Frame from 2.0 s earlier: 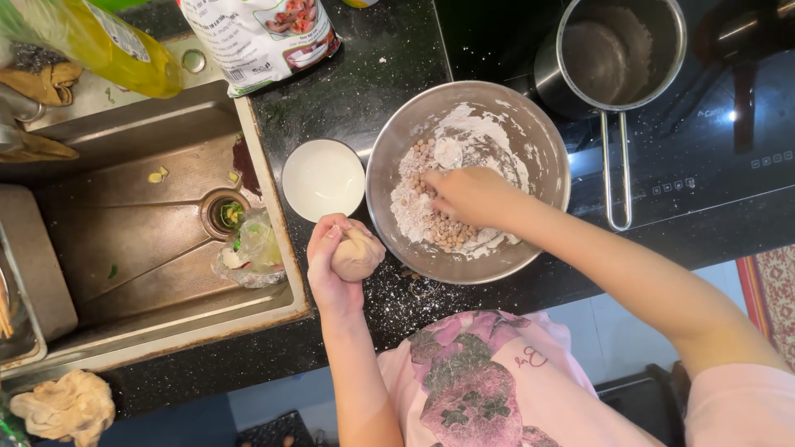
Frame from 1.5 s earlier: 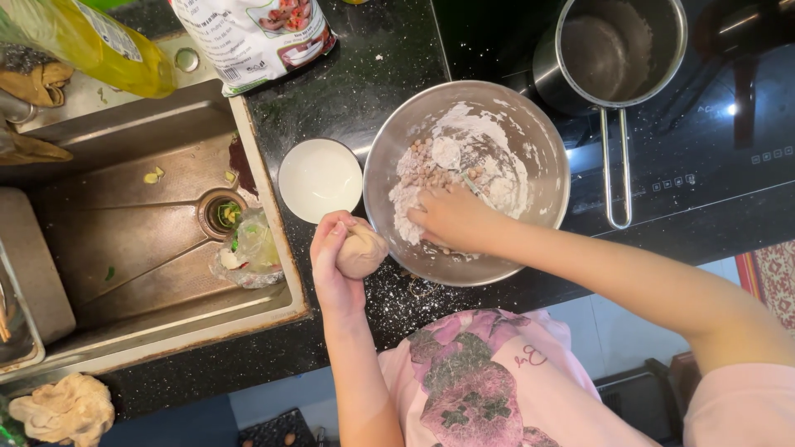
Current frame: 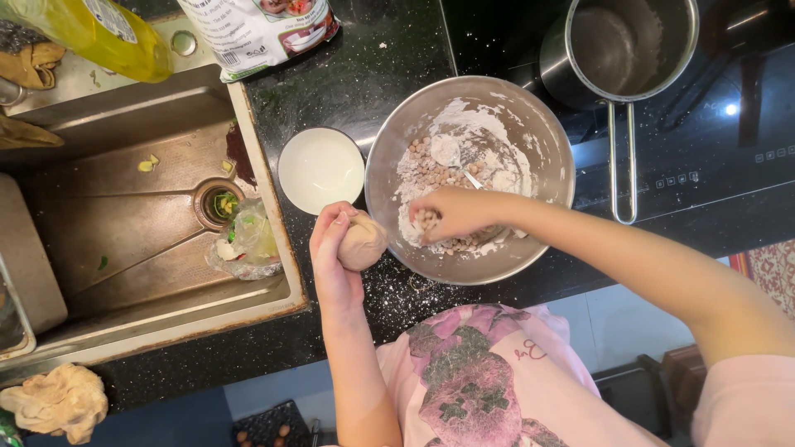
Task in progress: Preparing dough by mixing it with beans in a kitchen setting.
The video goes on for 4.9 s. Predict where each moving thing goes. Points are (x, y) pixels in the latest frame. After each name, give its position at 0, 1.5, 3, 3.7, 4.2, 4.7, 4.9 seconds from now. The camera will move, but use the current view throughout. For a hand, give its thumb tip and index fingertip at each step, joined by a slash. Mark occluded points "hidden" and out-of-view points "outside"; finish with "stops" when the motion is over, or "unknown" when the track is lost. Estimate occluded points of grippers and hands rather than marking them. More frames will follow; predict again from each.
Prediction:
beige dough ball: (360, 242) (364, 239) (365, 237) (397, 248) (442, 214) (464, 206) (463, 210)
left hand: (340, 217)/(350, 213) (342, 213)/(353, 209) (344, 209)/(356, 206) (386, 225)/(392, 219) (407, 205)/(422, 184) (445, 209)/(439, 182) (425, 188)/(447, 188)
right hand: (426, 241)/(415, 218) (442, 209)/(441, 194) (439, 198)/(442, 185) (455, 195)/(454, 182) (476, 183)/(468, 182) (459, 188)/(461, 191) (454, 193)/(466, 214)

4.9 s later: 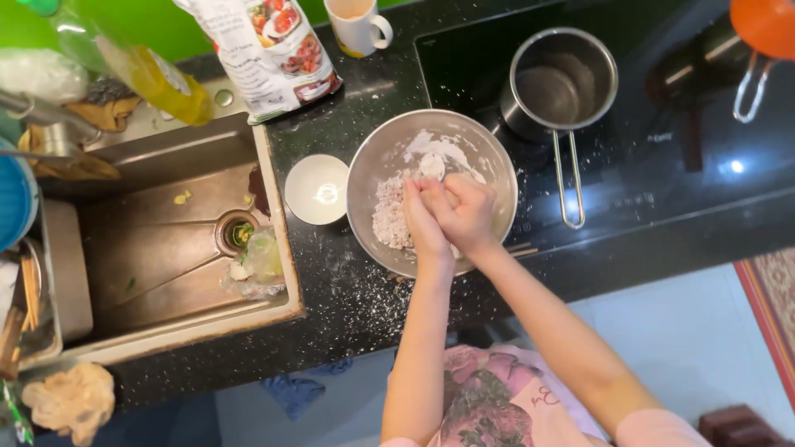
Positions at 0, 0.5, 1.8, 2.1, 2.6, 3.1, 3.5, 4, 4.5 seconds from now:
beige dough ball: (445, 199) (456, 211) (463, 194) (471, 193) (484, 164) (484, 158) stops
left hand: (411, 186)/(431, 186) (423, 166)/(438, 161) (464, 206)/(457, 198) (461, 203)/(450, 204) (426, 181)/(425, 174) (416, 185)/(418, 183) (425, 191)/(427, 185) (417, 181)/(424, 175) (419, 177)/(411, 139)
right hand: (432, 181)/(446, 200) (452, 164)/(439, 186) (491, 146)/(471, 181) (497, 147)/(480, 183) (489, 125)/(485, 141) (488, 116)/(486, 141) stops

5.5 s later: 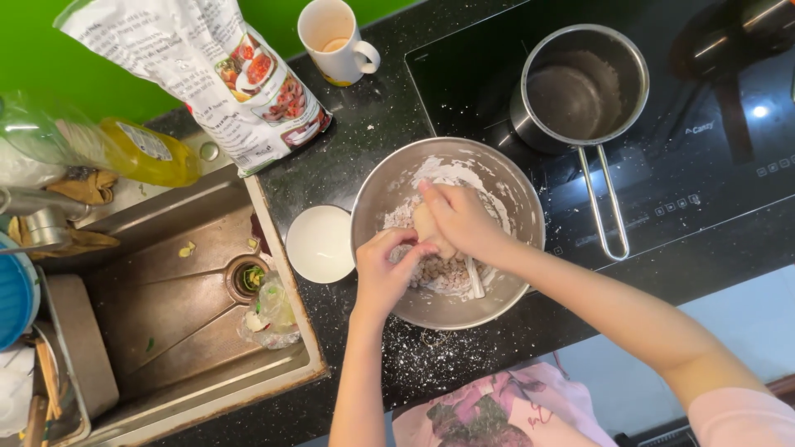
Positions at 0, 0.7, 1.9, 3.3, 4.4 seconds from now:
beige dough ball: (430, 228) (468, 223) (504, 241) (504, 264) (484, 280)
left hand: (433, 248)/(419, 236) (416, 269)/(412, 262) (408, 279)/(410, 274) (410, 286)/(416, 278) (469, 300)/(464, 296)
right hand: (426, 181)/(429, 214) (470, 179)/(463, 204) (514, 203)/(501, 219) (521, 230)/(505, 247) (511, 237)/(492, 261)

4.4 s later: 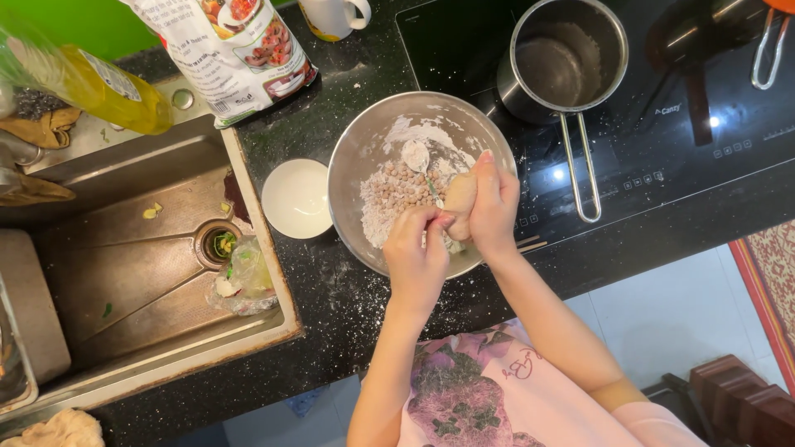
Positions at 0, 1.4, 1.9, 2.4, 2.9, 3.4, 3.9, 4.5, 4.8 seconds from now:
beige dough ball: (460, 204) (478, 203) (480, 198) (475, 201) (462, 204) (469, 221) (476, 219) (501, 184) (496, 186)
left hand: (444, 219)/(440, 216) (413, 225)/(409, 229) (390, 225)/(393, 224) (404, 219)/(390, 192) (437, 219)/(437, 218) (435, 234)/(428, 208) (440, 242)/(436, 237) (396, 218)/(396, 217) (396, 220)/(394, 220)
right hand: (489, 157)/(468, 185) (506, 162)/(482, 188) (507, 156)/(486, 180) (499, 155)/(477, 181) (492, 163)/(472, 186) (493, 191)/(474, 200) (501, 187)/(479, 199) (531, 146)/(510, 169) (523, 148)/(505, 171)

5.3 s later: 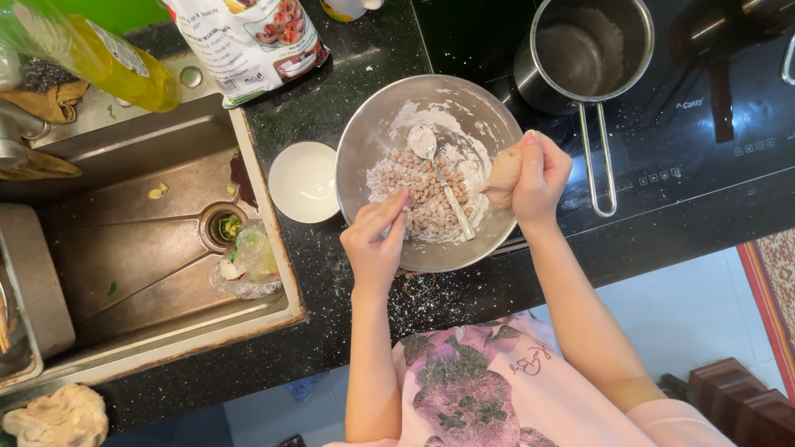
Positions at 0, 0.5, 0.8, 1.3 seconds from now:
left hand: (402, 208)/(404, 188) (384, 203)/(390, 184) (379, 210)/(375, 192) (373, 203)/(359, 171)

